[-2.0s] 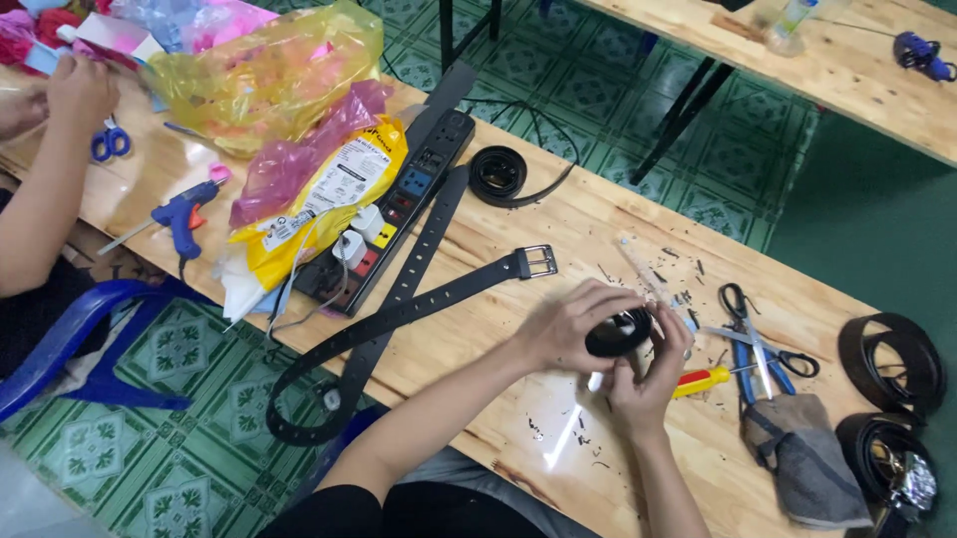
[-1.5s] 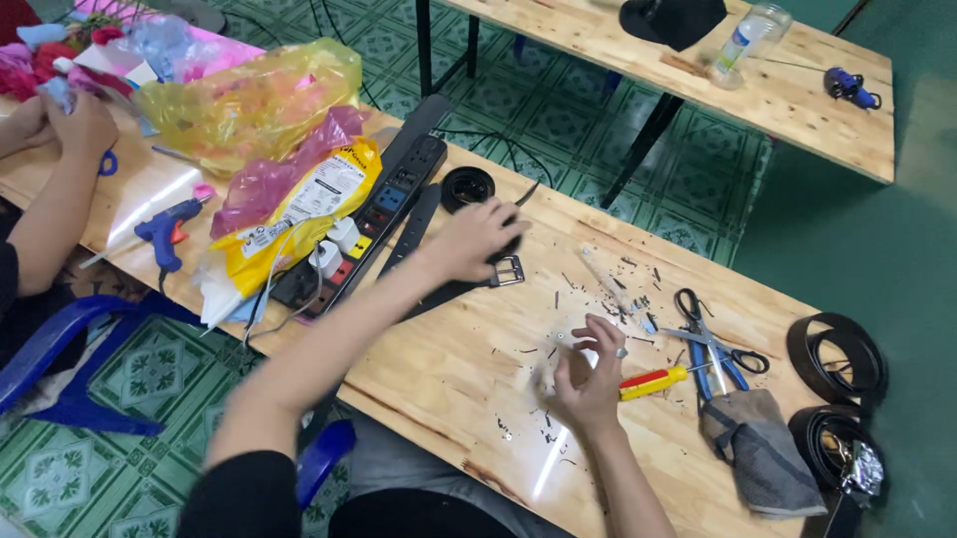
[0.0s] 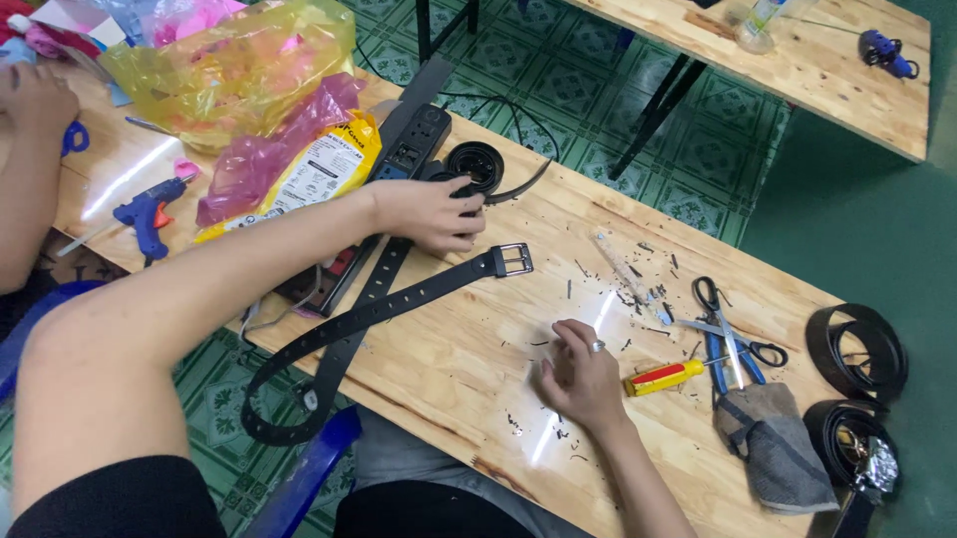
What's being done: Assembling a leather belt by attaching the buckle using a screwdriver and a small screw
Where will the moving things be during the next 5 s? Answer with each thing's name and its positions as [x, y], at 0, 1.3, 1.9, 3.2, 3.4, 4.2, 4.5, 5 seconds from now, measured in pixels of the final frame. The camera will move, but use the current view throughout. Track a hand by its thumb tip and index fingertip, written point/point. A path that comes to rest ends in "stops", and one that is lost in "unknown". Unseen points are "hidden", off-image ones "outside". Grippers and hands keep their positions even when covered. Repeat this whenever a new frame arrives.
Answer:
coiled black leather belt: [443, 185] [438, 185] [421, 214] [430, 231] stops
perforated black belt with silver buckle: [347, 324] [450, 391] [536, 439] [540, 504] [524, 527] [553, 399] [489, 398] [501, 393]
left hand: [466, 242]/[465, 234] [456, 234]/[459, 234] [429, 260]/[434, 259] [478, 295]/[497, 295] [492, 307]/[511, 307] [555, 278]/[629, 294] [620, 282]/[647, 330] [615, 288]/[638, 308]
right hand: [545, 364]/[555, 326] [390, 424]/[370, 421] [636, 433]/[596, 402] outside/[592, 528] outside/[606, 536] [586, 384]/[603, 354] [537, 388]/[554, 369] [517, 390]/[544, 356]

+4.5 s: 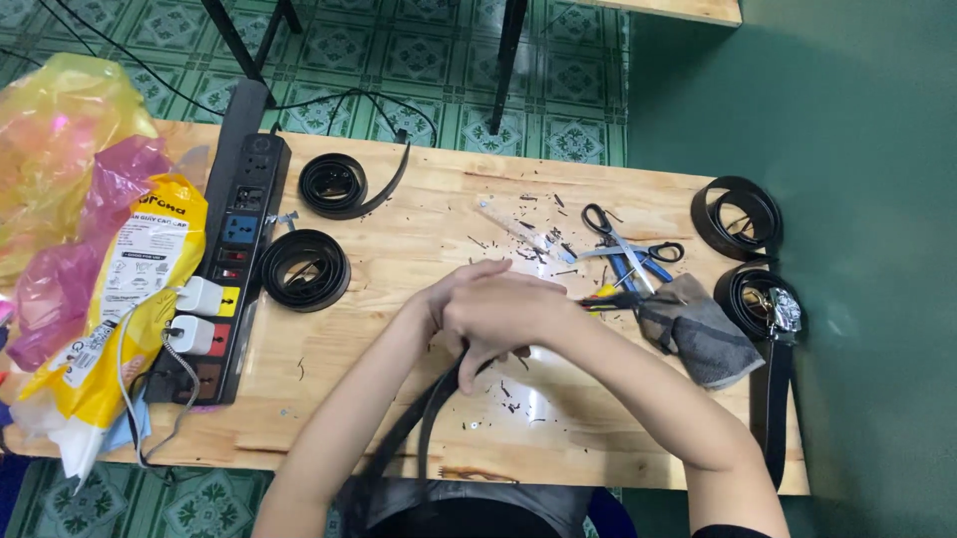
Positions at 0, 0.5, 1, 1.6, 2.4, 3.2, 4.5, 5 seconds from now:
perforated black belt with silver buckle: [416, 418] [426, 409] [444, 377] [428, 373] [423, 384] [439, 367] [432, 373] [431, 372]
yellow and red screwdriver: [604, 294] [604, 294] [604, 294] [604, 294] [604, 294] [604, 294] [604, 294] [583, 320]
left hand: [502, 250]/[546, 284] [502, 257]/[532, 265] [514, 284]/[514, 257] [486, 257]/[490, 244] [516, 293]/[508, 245] [478, 233]/[503, 257] [474, 233]/[496, 238] [469, 231]/[494, 238]
right hand: [458, 389]/[469, 362] [439, 400]/[457, 353] [508, 282]/[528, 256] [520, 285]/[516, 271] [538, 274]/[537, 250] [520, 283]/[520, 270] [628, 268]/[618, 254] [586, 283]/[591, 307]

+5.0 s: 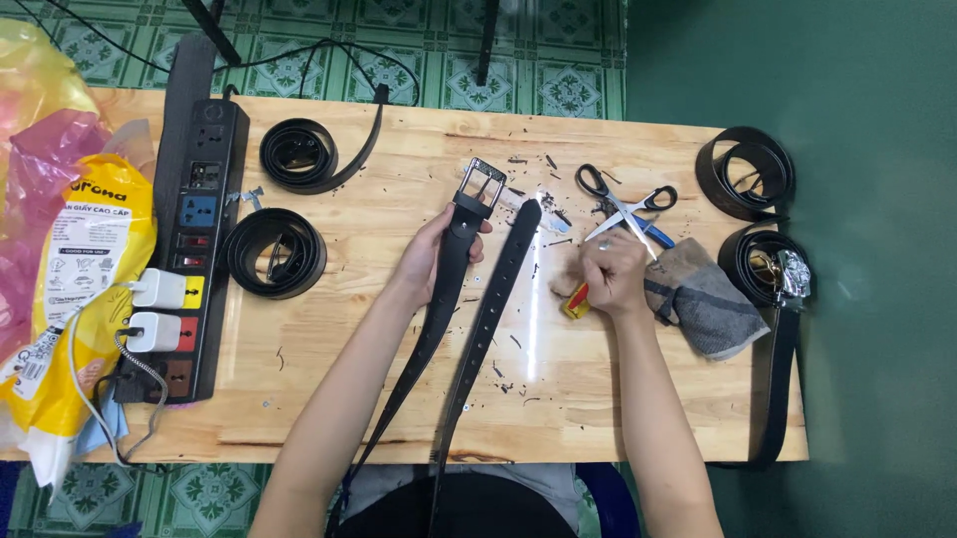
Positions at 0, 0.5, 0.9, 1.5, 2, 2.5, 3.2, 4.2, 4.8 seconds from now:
yellow and red screwdriver: [580, 296] [629, 295] [642, 286] [589, 240] [546, 240] [562, 261] [533, 254] [517, 276] [526, 270]
left hand: [452, 203]/[481, 210] [459, 203]/[484, 210] [461, 202]/[486, 212] [460, 205]/[482, 210] [461, 205]/[476, 215] [462, 203]/[479, 210] [437, 195]/[437, 208] [446, 200]/[444, 211] [454, 204]/[449, 208]
right hand: [583, 255]/[589, 280] [739, 257]/[662, 292] [737, 247]/[645, 258] [720, 206]/[629, 168] [667, 183]/[600, 162] [632, 215]/[609, 222] [555, 270]/[575, 249] [536, 280]/[542, 259] [544, 276]/[554, 253]

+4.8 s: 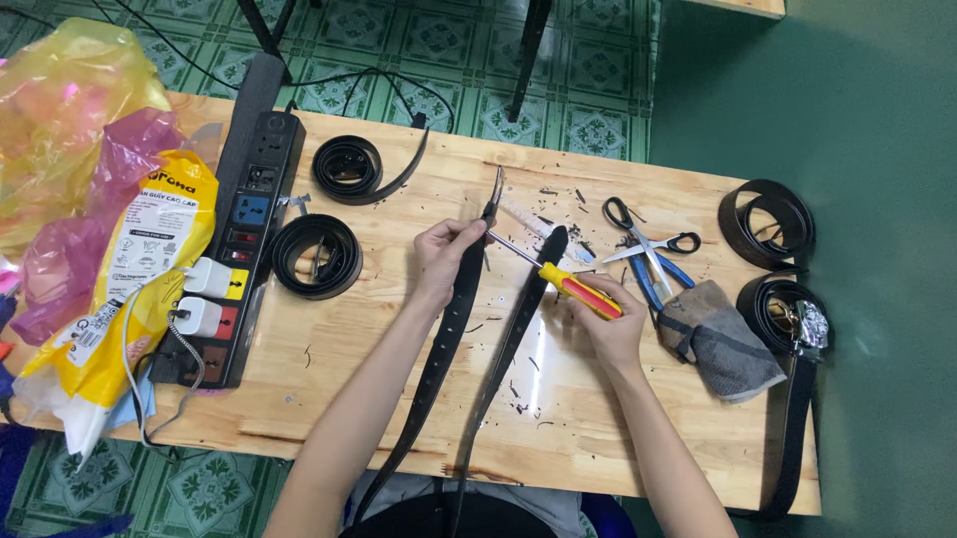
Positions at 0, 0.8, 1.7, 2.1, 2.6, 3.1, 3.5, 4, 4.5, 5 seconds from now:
right hand: [567, 299]/[579, 278] [583, 292]/[596, 277] [619, 278]/[592, 267] [611, 277]/[608, 254] [613, 279]/[599, 271] [579, 290]/[605, 251] [577, 293]/[606, 258] [577, 294]/[596, 264] [577, 294]/[592, 270] [576, 293]/[590, 271]

